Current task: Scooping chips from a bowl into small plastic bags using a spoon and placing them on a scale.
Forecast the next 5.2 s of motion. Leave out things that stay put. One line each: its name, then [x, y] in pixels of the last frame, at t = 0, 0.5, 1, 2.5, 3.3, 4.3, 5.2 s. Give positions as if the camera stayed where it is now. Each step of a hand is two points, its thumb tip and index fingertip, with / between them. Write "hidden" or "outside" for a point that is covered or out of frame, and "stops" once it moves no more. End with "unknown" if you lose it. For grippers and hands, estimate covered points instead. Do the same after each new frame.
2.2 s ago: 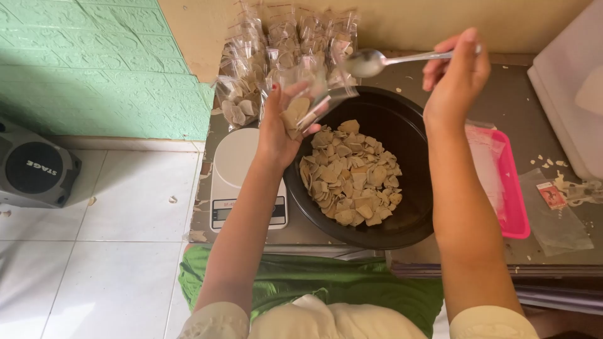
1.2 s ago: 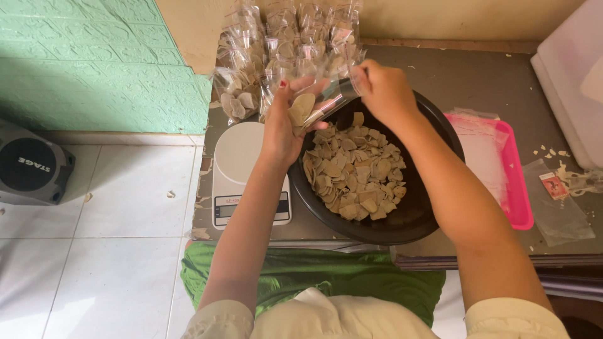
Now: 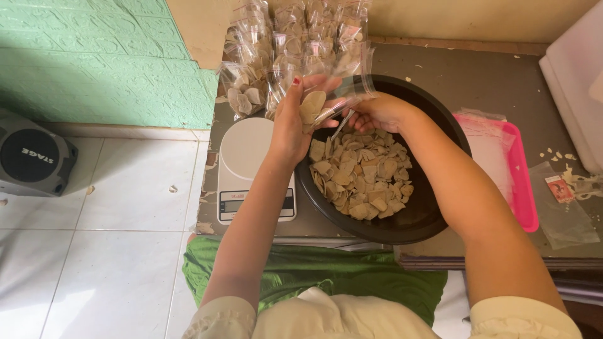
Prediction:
metal spoon: [343, 124] [343, 124] [396, 96] [387, 101] [359, 117] [369, 104] [382, 69]
right hand: [351, 106]/[344, 113] [348, 97]/[345, 106] [425, 33]/[419, 63] [397, 86]/[394, 89] [367, 91]/[363, 107] [384, 66]/[380, 85] [422, 39]/[401, 56]

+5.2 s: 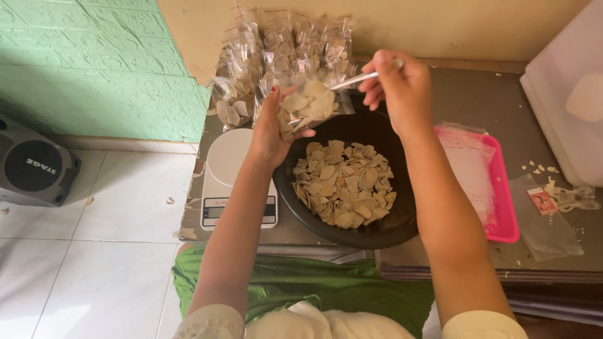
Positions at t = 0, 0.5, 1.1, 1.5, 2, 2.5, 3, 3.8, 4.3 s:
metal spoon: [347, 83] [378, 85] [352, 128] [334, 132] [331, 126] [358, 116] [394, 88] [392, 78] [350, 130]
small clear plastic bag of chips: [307, 104] [292, 100] [297, 102] [301, 102] [303, 105] [298, 107] [299, 105] [288, 95] [298, 104]
left hand: [276, 89]/[303, 87] [269, 90]/[290, 88] [286, 99]/[298, 84] [288, 98]/[298, 87] [290, 101]/[301, 88] [279, 97]/[294, 85] [283, 98]/[301, 88] [257, 91]/[285, 84] [278, 99]/[296, 84]
right hand: [378, 56]/[364, 71] [421, 44]/[405, 64] [360, 98]/[358, 115] [343, 112]/[338, 123] [344, 103]/[340, 114] [369, 70]/[365, 95] [446, 32]/[423, 64] [445, 44]/[430, 64] [353, 101]/[353, 118]

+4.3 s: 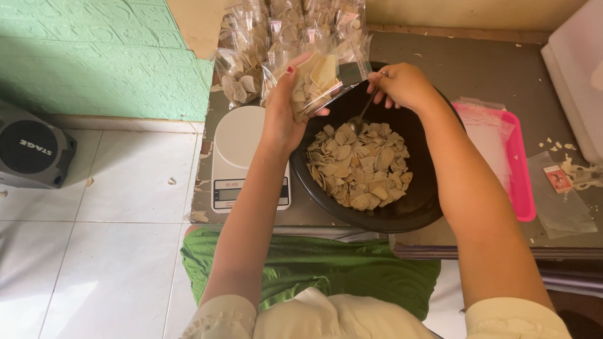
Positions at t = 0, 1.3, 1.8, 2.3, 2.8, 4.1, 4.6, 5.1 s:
metal spoon: [366, 106] [347, 112] [345, 114] [346, 104] [376, 83] [405, 33] [353, 100] [343, 113]
small clear plastic bag of chips: [315, 78] [319, 79] [319, 78] [317, 77] [315, 75] [295, 66] [302, 71] [309, 75]
left hand: [294, 72]/[312, 55] [300, 72]/[318, 57] [299, 72]/[316, 59] [300, 72]/[316, 56] [297, 68]/[311, 53] [261, 64]/[291, 56] [288, 68]/[300, 68] [295, 69]/[305, 64]
right hand: [370, 74]/[370, 94] [356, 81]/[352, 100] [350, 86]/[347, 105] [362, 69]/[358, 87] [402, 26]/[395, 56] [471, 11]/[440, 28] [361, 73]/[359, 81] [347, 91]/[346, 102]

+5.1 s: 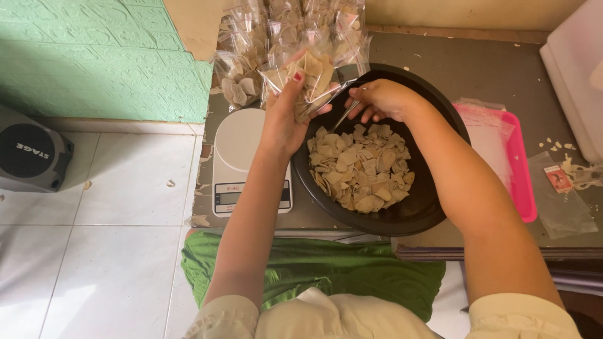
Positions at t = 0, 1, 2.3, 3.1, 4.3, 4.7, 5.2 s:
metal spoon: [346, 115] [395, 74] [365, 90] [352, 113] [352, 103] [351, 113] [345, 111]
small clear plastic bag of chips: [313, 77] [313, 76] [299, 69] [301, 67] stops
left hand: [299, 72]/[309, 66] [297, 72]/[307, 50] [291, 71]/[297, 62] [293, 70]/[299, 62] [297, 70]/[304, 64] [297, 72]/[303, 68] [297, 74]/[304, 70]
right hand: [350, 93]/[348, 104] [438, 8]/[421, 40] [375, 60]/[370, 76] [359, 77]/[356, 97] [369, 61]/[365, 83] [359, 75]/[358, 98] [359, 71]/[356, 94]

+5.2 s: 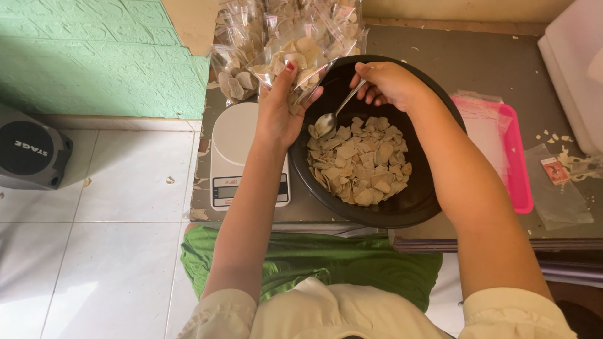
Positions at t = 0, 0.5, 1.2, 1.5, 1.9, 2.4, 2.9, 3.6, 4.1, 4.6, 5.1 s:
metal spoon: [343, 105] [339, 113] [394, 64] [405, 46] [432, 19] hidden hidden hidden hidden hidden hidden
small clear plastic bag of chips: [301, 59] [303, 61] [304, 69] [304, 72] [301, 64] [297, 66] [354, 82] [349, 82] [229, 108] [248, 127] [245, 127]
left hand: [293, 66]/[301, 62] [298, 68]/[304, 69] [286, 65]/[304, 55] [293, 66]/[307, 51] [277, 64]/[292, 56] [276, 61]/[303, 49] [338, 95]/[336, 58] [346, 99]/[344, 68] [234, 109]/[227, 93] [243, 117]/[235, 110] [231, 118]/[225, 118]
right hand: [356, 64]/[353, 86] [346, 77]/[345, 98] outside/[427, 32] outside/[454, 21] [519, 0]/[477, 19] [327, 81]/[326, 65] [374, 53]/[375, 56] [358, 50]/[367, 103] [355, 88]/[359, 47] [350, 90]/[354, 50] [351, 90]/[356, 51]

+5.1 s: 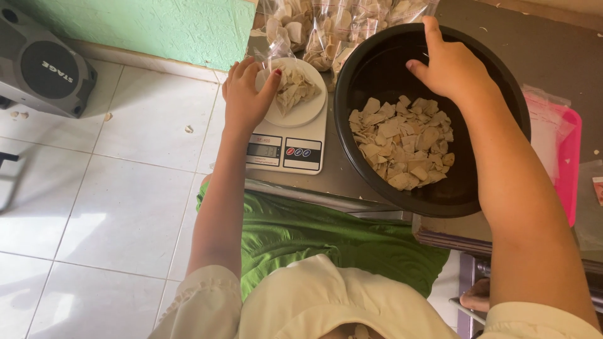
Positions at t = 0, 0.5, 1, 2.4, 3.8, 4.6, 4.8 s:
small clear plastic bag of chips: [290, 88] [290, 88] [289, 83] [398, 61] [417, 14] stops
left hand: [276, 73]/[267, 72] [249, 67]/[250, 64] [264, 61]/[268, 75] [384, 18]/[404, 8] [387, 105]/[381, 73] stops
right hand: [412, 64]/[428, 19] [412, 63]/[430, 18] [411, 63]/[429, 15] [403, 50]/[405, 45] [433, 20]/[430, 30] [431, 18]/[436, 34] [430, 14]/[438, 29]

